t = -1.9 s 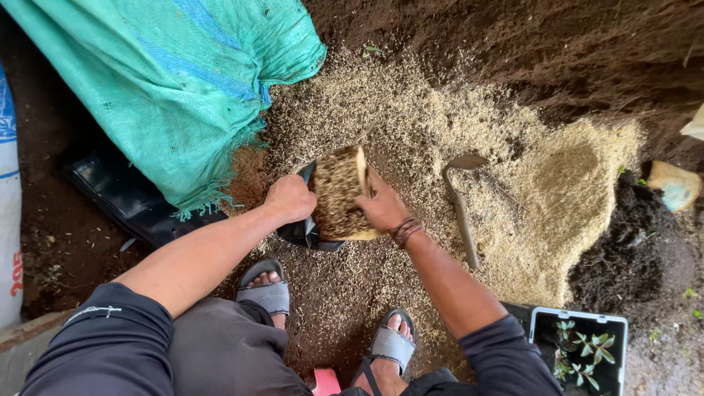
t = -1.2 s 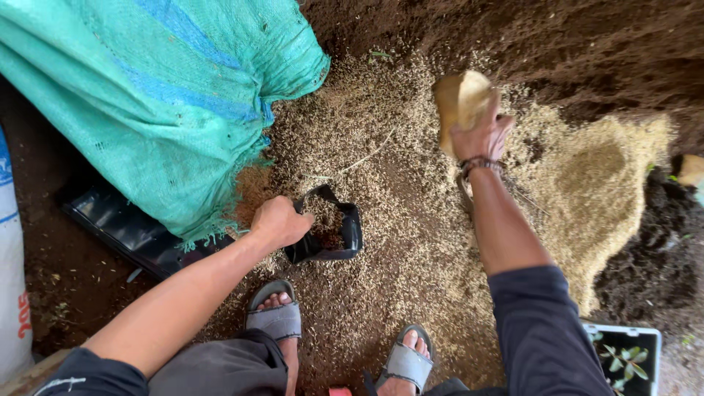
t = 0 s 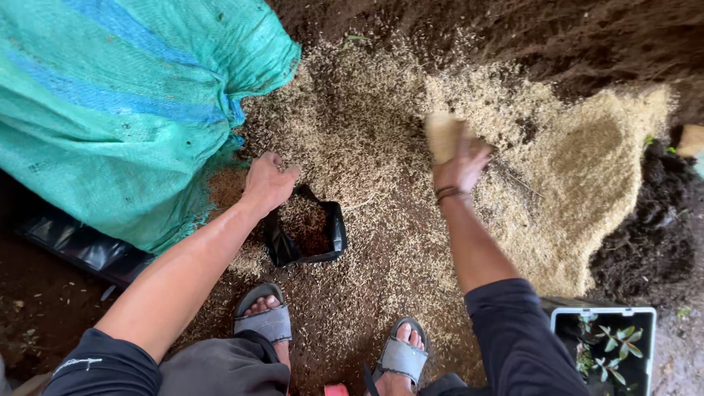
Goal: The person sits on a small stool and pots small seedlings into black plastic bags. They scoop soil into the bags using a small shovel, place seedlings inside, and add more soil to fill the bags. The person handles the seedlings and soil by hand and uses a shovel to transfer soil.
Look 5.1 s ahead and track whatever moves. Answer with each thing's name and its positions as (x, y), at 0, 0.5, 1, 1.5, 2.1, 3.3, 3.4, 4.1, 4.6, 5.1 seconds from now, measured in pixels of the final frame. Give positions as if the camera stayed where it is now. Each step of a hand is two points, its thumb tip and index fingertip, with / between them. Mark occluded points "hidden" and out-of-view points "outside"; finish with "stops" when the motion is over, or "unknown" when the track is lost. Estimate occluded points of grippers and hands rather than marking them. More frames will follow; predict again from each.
yellowish plastic scoop: (444, 137) (442, 199) (375, 181) (398, 198) (319, 227) (397, 221) stops
large black plastic planting bag: (305, 229) (305, 229) (305, 229) (327, 228) (270, 241) (298, 244) (300, 241) (295, 246) (307, 244) (295, 261)
thin pale dry stalk: (357, 206) (357, 206) hidden hidden hidden (315, 288) (289, 300) (277, 258) (285, 250) (314, 253)
left hand: (301, 168)/(283, 164) (304, 167)/(278, 131) (356, 181)/(348, 145) (334, 258)/(317, 250) (300, 282)/(293, 284) (274, 251)/(262, 249) (270, 251)/(261, 254) (272, 251)/(257, 243) (323, 269)/(305, 234) (286, 242)/(290, 241)
right hand: (438, 157)/(471, 124) (455, 216)/(480, 192) (377, 201)/(392, 181) (419, 213)/(411, 208) (327, 242)/(347, 194) (324, 275)/(325, 277) (328, 256)/(326, 256) (317, 261)/(308, 247) (321, 248)/(324, 250) (293, 268)/(298, 249)

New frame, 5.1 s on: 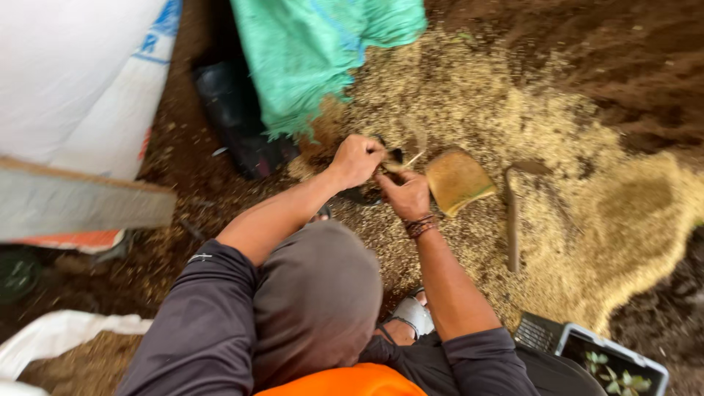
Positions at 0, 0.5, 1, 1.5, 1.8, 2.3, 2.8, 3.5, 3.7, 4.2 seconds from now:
large black plastic planting bag: (374, 178) (355, 158) (366, 168) (366, 168) (373, 178) (396, 200) (382, 201) (388, 202) (390, 198) (389, 210)
thin pale dry stalk: (405, 163) (204, 251) outside hidden hidden hidden hidden hidden hidden hidden
left hand: (381, 152)/(382, 156) (170, 282)/(174, 276) outside (318, 179)/(291, 185) (358, 171)/(344, 171) (369, 197)/(355, 194) (380, 169)/(372, 168) (369, 205)/(354, 205) (370, 204)/(357, 203) (374, 187)/(364, 185)
right hand: (378, 175)/(383, 166) (381, 164)/(384, 158) (409, 169)/(411, 166) (396, 183)/(407, 197) (403, 190)/(403, 201) (429, 201)/(430, 205) (376, 199)/(379, 201) (379, 217)/(384, 219) (375, 209)/(375, 212) (372, 207)/(373, 210)

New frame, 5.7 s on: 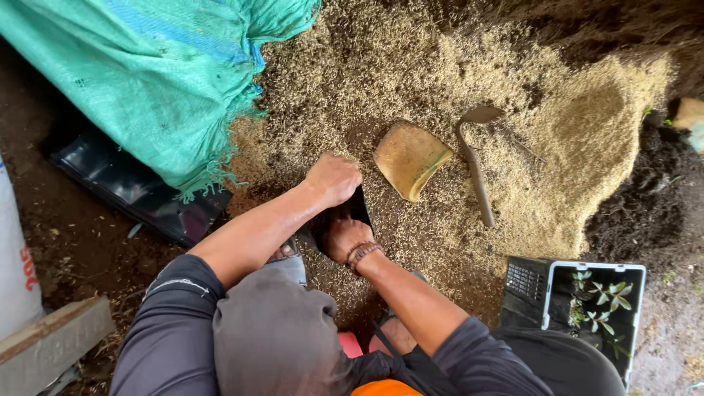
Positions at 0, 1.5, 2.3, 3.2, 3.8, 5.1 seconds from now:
yellowish plastic scoop: (411, 158) (415, 159) (323, 109) (355, 135) (376, 148) (441, 156)
large black plastic planting bag: (339, 218) (333, 203) (333, 203) (333, 203) (325, 201) (342, 205)
left hand: (351, 181)/(344, 185) (285, 167)/(282, 176) (293, 126)/(270, 126) (325, 142)/(317, 111) (313, 178)/(305, 168) (351, 229)/(350, 201)
right hand: (325, 232)/(335, 221) (414, 186)/(448, 186) (357, 140)/(357, 109) (371, 166)/(375, 141) (424, 182)/(420, 150) (636, 297)/(631, 286)

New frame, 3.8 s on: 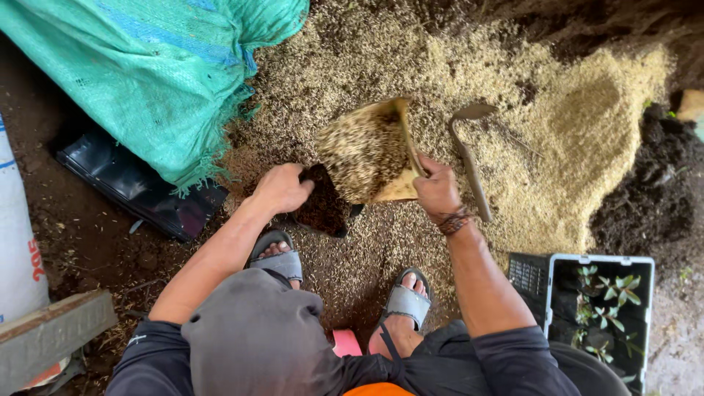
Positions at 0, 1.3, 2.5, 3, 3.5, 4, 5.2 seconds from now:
yellowish plastic scoop: (372, 152) (434, 157) stops
large black plastic planting bag: (323, 205) (344, 210) (342, 230) stops
green seedling with root ball: hidden (633, 329) (668, 322) (448, 198) (331, 202) (313, 185) (378, 212)
small black plastic seedling bag: hidden (613, 319) (624, 311) (435, 226) (356, 210) (342, 195) (356, 230)
left hand: (310, 182)/(302, 173) (349, 230)/(347, 203) (439, 256)/(436, 205) (454, 257)/(448, 225) (340, 218)/(320, 193) (328, 215)/(320, 206) (356, 217)/(360, 212)
right hand: (418, 182)/(413, 152) (635, 291)/(631, 280) (645, 338)/(645, 338) (468, 244)/(473, 240) (385, 205)/(386, 207) (335, 224)/(365, 179) (396, 218)/(395, 212)

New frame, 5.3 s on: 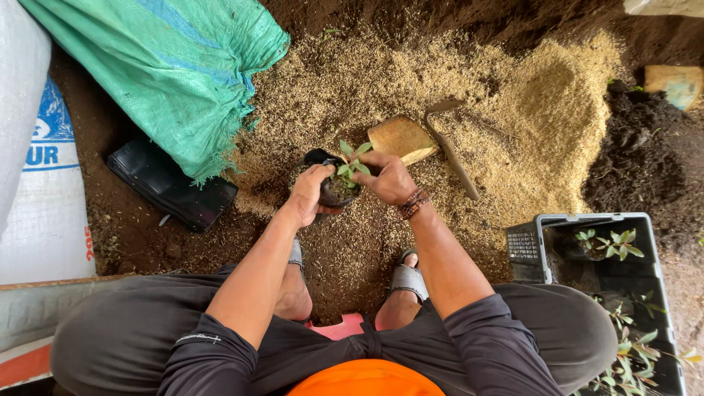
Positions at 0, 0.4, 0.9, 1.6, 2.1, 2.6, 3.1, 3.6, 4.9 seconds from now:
green seedling with root ball: (350, 165) (353, 172) (348, 164) (323, 143) (320, 142) (394, 160) (408, 166) hidden (395, 179)
small black plastic seedling bag: (337, 189) (334, 193) (332, 187) (313, 166) (306, 166) (345, 168) (359, 173) (393, 172) (411, 134)
left hand: (331, 167)/(337, 171) (331, 173)/(335, 178) (325, 166)/(327, 173) (301, 156)/(299, 160) (297, 152)/(295, 157) (334, 159)/(332, 151) (357, 164)/(354, 160) (402, 193)/(389, 156) (405, 130)/(411, 109)
right hand: (355, 175)/(353, 167) (348, 181)/(346, 178) (343, 180)/(349, 170) (352, 164)/(351, 163) (350, 160)/(345, 153) (344, 165)/(352, 136) (378, 164)/(367, 154) (418, 156)/(395, 149) (420, 163)/(398, 153)

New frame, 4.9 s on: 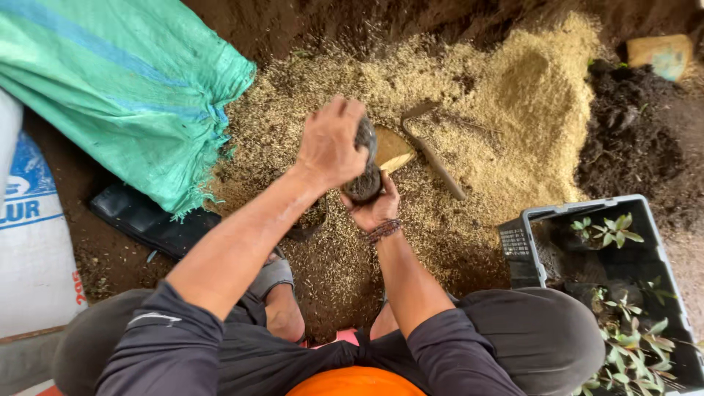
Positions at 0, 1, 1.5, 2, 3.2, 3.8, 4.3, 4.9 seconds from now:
large black plastic planting bag: (306, 220) (306, 220) (306, 220) (306, 220) (295, 215) (298, 209) stops
green seedling with root ball: (363, 184) (280, 184) (269, 183) (269, 183) (296, 197) (287, 197) (291, 209) (285, 197)
small black plastic seedling bag: (364, 137) (132, 379) outside hidden hidden hidden hidden hidden
left hand: (355, 135)/(356, 113) (113, 393)/(95, 390) outside outside (268, 209)/(272, 201) (274, 214)/(268, 200) (280, 218)/(279, 197) (262, 194)/(251, 196)
right hand: (384, 165)/(363, 157) (273, 219)/(265, 188) (258, 220)/(250, 186) (283, 197)/(272, 190) (291, 215)/(292, 200) (310, 193)/(321, 177) (300, 205)/(295, 190) (310, 191)/(323, 198)

